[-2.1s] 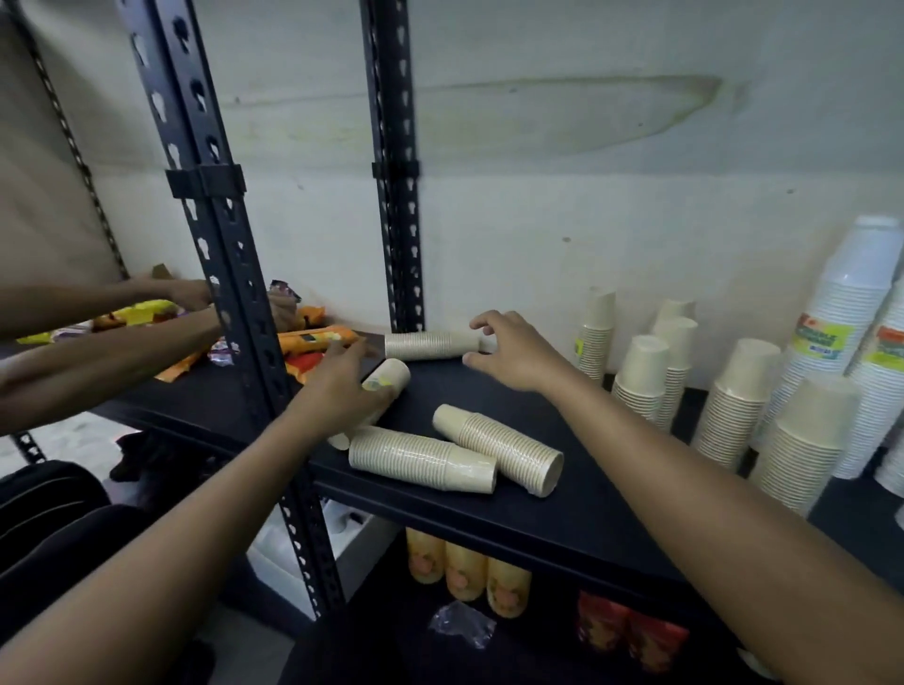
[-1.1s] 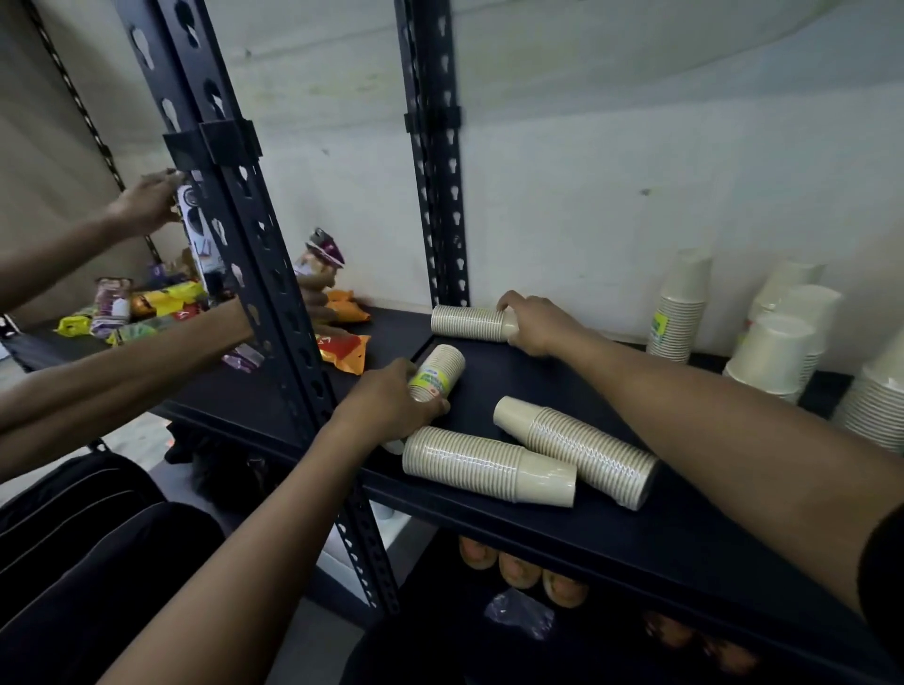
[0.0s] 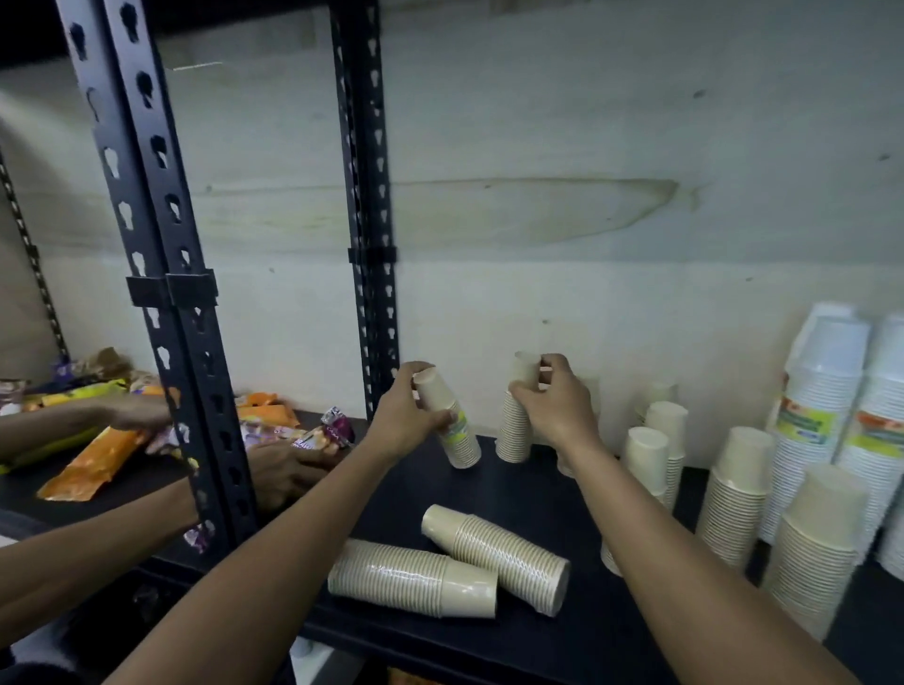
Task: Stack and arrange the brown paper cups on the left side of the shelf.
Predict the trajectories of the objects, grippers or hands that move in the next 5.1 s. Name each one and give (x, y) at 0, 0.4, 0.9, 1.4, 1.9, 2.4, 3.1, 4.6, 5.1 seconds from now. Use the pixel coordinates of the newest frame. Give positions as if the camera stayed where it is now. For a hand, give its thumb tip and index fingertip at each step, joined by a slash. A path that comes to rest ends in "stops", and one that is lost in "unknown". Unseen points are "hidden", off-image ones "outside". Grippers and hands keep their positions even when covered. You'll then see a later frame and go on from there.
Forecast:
brown paper cup stack: (448, 418) (469, 414) (471, 414) (474, 415) (482, 415) stops
brown paper cup stack: (518, 407) (517, 426) (518, 426) (515, 419) (519, 417) (521, 416) (523, 383) stops
brown paper cup stack: (412, 580) (412, 580) (412, 580) (412, 580) (412, 580) (412, 580) (412, 580) (430, 493) (446, 502)
brown paper cup stack: (497, 558) (497, 558) (497, 558) (497, 558) (497, 558) (497, 558) (497, 558) (525, 470) (530, 493)
left hand: (454, 419)/(433, 373) (469, 418)/(457, 375) (473, 457)/(462, 417) (477, 467)/(466, 422) (484, 463)/(472, 423) (484, 463)/(469, 413) (433, 509)/(423, 468) (432, 528)/(424, 471) (452, 531)/(443, 488)
right hand: (517, 383)/(535, 362) (496, 399)/(536, 385) (513, 468)/(529, 431) (509, 461)/(528, 434) (513, 456)/(528, 442) (507, 456)/(527, 445) (481, 498)/(497, 451) (509, 532)/(536, 458) (512, 550)/(540, 480)

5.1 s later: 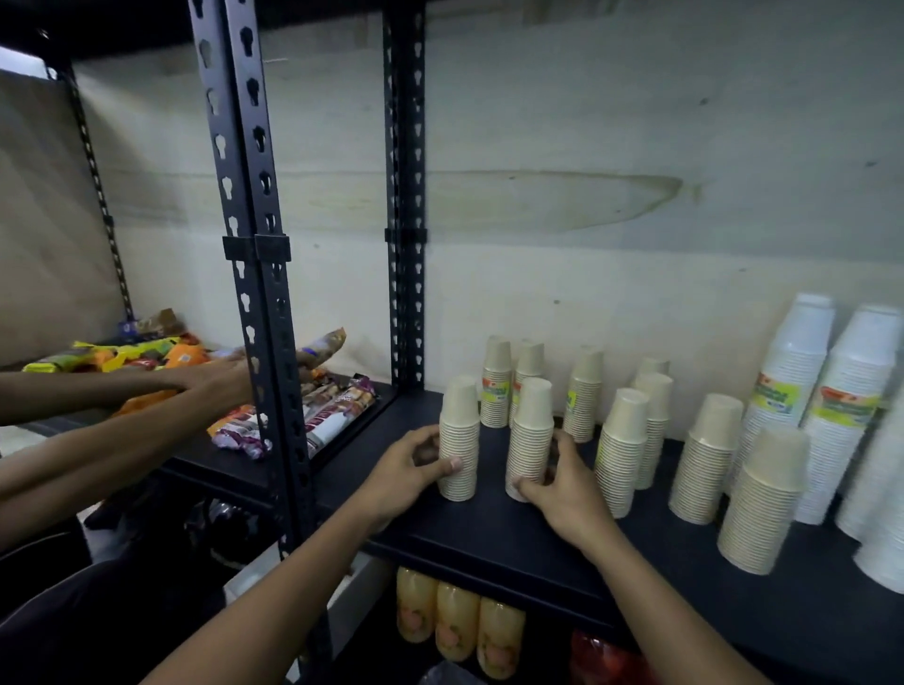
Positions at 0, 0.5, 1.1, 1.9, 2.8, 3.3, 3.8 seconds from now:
brown paper cup stack: (459, 439) (477, 418) (480, 407) (489, 387) (489, 385) (502, 385) (502, 385)
brown paper cup stack: (530, 439) (528, 425) (535, 416) (522, 398) (524, 398) stops
left hand: (462, 464)/(457, 432) (470, 459)/(471, 420) (486, 445)/(462, 415) (489, 429)/(477, 398) (490, 429)/(481, 396) (485, 423)/(451, 386) (562, 448)/(544, 417)
right hand: (511, 485)/(540, 432) (517, 466)/(545, 411) (519, 443)/(553, 420) (517, 428)/(537, 403) (509, 432)/(536, 409) (511, 417)/(565, 381) (612, 421)/(637, 387)

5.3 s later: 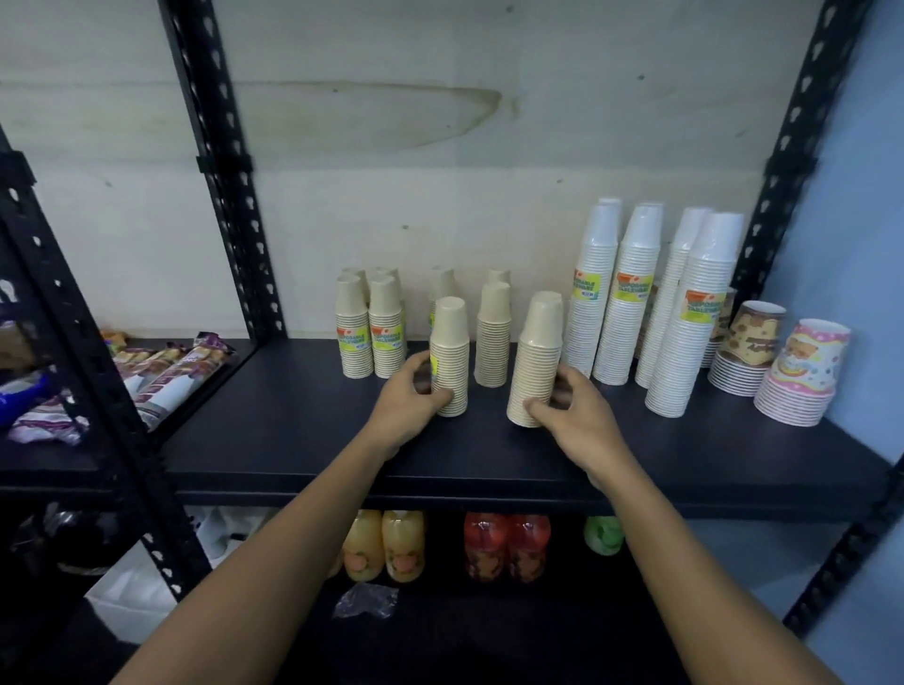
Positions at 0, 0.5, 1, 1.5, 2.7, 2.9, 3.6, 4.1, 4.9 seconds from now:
brown paper cup stack: (449, 357) (336, 351) (336, 345) (333, 344) (336, 340) (336, 339) (333, 339) (327, 308) (327, 308)
brown paper cup stack: (535, 359) (408, 350) (391, 344) (384, 345) (373, 339) (371, 338) (369, 338) (364, 311) (364, 311)
left hand: (451, 394)/(441, 354) (350, 385)/(330, 350) (354, 377)/(332, 347) (347, 386)/(332, 348) (357, 379)/(338, 360) (356, 380)/(336, 360) (357, 383)/(330, 362) (360, 369)/(338, 344) (501, 371)/(468, 339)
right hand: (527, 403)/(540, 366) (401, 389)/(428, 354) (377, 380)/(410, 348) (394, 388)/(410, 342) (375, 382)/(396, 358) (374, 382)/(394, 360) (372, 386)/(396, 361) (436, 376)/(449, 360) (538, 375)/(560, 339)

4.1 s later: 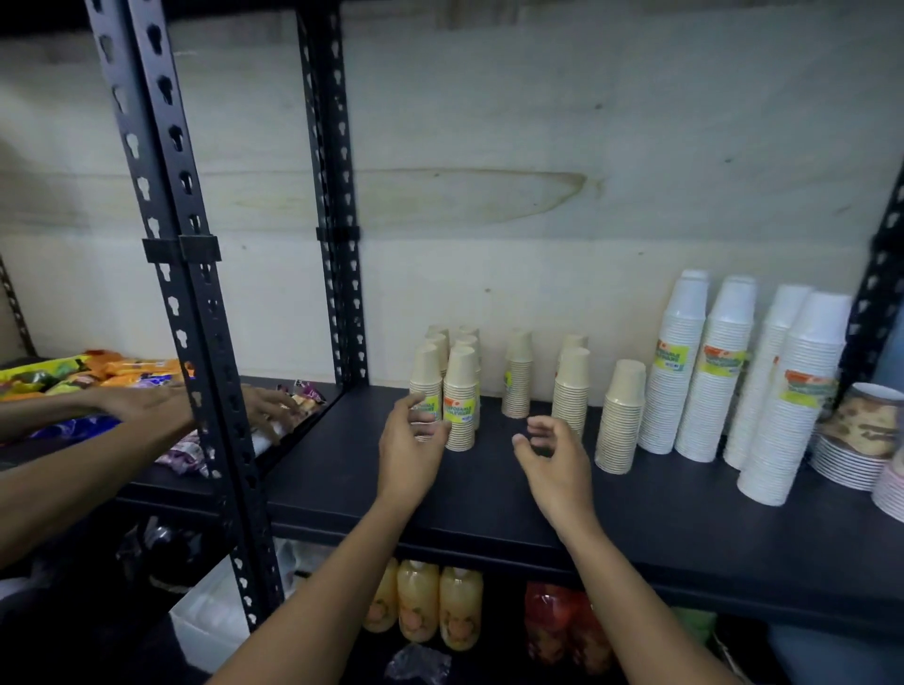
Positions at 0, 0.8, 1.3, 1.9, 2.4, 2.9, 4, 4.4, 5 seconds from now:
brown paper cup stack: (571, 391) (571, 397) (571, 398) (435, 418) (414, 417) stops
brown paper cup stack: (620, 417) (622, 415) (620, 415) (491, 421) (460, 417) stops
left hand: (444, 423)/(425, 398) (578, 436)/(545, 400) (581, 431)/(556, 404) (445, 453)/(423, 423) (423, 450)/(405, 420) (419, 452)/(396, 406) (422, 458)/(398, 426) (421, 456)/(400, 423) (420, 454)/(402, 417)
right hand: (517, 437)/(529, 422) (620, 444)/(642, 408) (615, 450)/(628, 415) (483, 465)/(505, 423) (452, 456)/(476, 419) (434, 456)/(477, 417) (448, 463)/(474, 423) (444, 458)/(470, 423) (439, 457)/(474, 424)

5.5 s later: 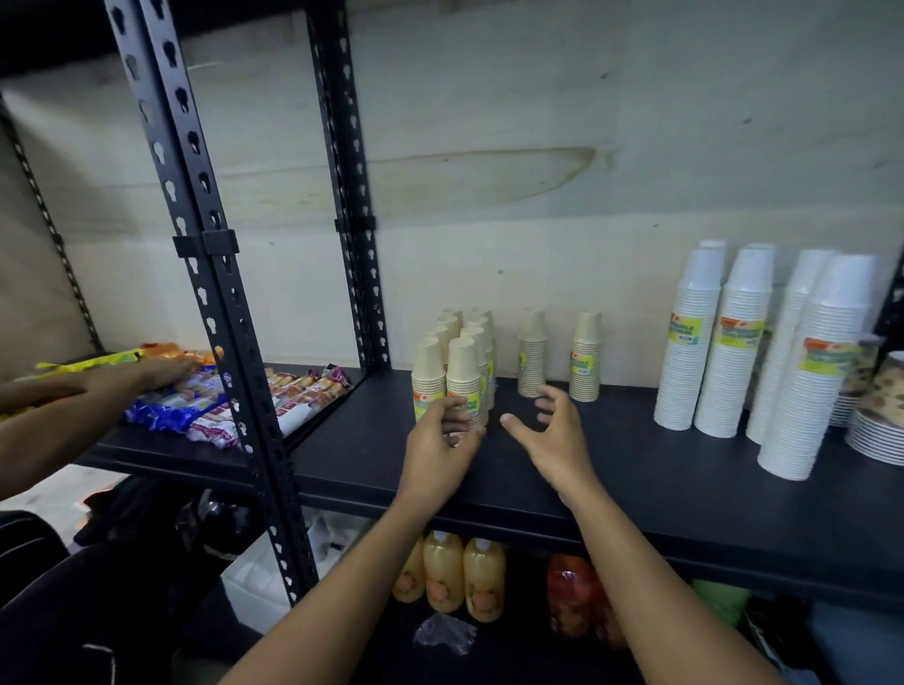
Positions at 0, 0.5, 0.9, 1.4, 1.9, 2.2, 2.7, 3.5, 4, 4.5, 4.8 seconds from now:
brown paper cup stack: (533, 353) (533, 353) (532, 345) (555, 364) (531, 398) (480, 406) (417, 412) stops
brown paper cup stack: (585, 356) (585, 356) (585, 355) (594, 364) (571, 390) (522, 400) (467, 417) (455, 410) stops
left hand: (481, 429)/(467, 403) (552, 383)/(524, 365) (543, 376)/(519, 354) (564, 402)/(550, 377) (545, 442)/(526, 410) (495, 452)/(472, 416) (436, 450)/(410, 423) (421, 457)/(404, 422) (424, 456)/(408, 422) (428, 458)/(407, 422) (418, 437)/(382, 406)
right hand: (504, 416)/(536, 387) (579, 389)/(614, 365) (570, 380)/(595, 363) (578, 386)/(603, 370) (556, 424)/(583, 394) (508, 438)/(536, 401) (458, 454)/(482, 416) (447, 442)/(473, 414) (448, 443)/(474, 412) (443, 452)/(474, 412) (450, 443)/(486, 403)

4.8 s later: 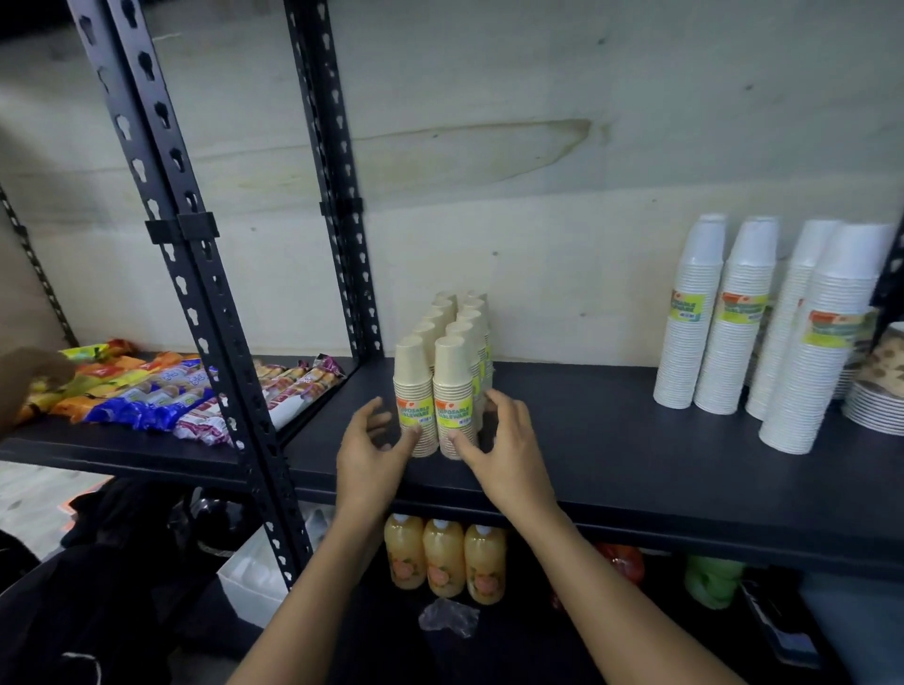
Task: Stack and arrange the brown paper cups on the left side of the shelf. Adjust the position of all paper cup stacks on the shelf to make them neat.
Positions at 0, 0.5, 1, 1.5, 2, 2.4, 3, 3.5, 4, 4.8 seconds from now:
tall white cup stack: (688, 312) (688, 312) (688, 312) (687, 315) (676, 312) (591, 310) (556, 326) (557, 323) (564, 322) (564, 323)
tall white cup stack: (825, 338) (825, 338) (825, 338) (820, 340) (821, 340) (739, 328) (614, 326) (605, 324) stops
left hand: (417, 426)/(379, 396) (570, 392)/(553, 367) (679, 379)/(643, 349) (696, 382)/(666, 346) (680, 375)/(656, 345) (602, 375)/(576, 344) (572, 386)/(543, 356) (565, 396)/(540, 358) (570, 396)/(548, 359) (568, 392)/(539, 359)
right hand: (452, 431)/(486, 388) (631, 396)/(655, 370) (823, 417)/(878, 384) (796, 417)/(833, 372) (792, 418)/(816, 379) (713, 412)/(739, 374) (593, 386)/(610, 362) (587, 390)/(608, 361) (594, 402)/(613, 367) (590, 391)/(618, 363)

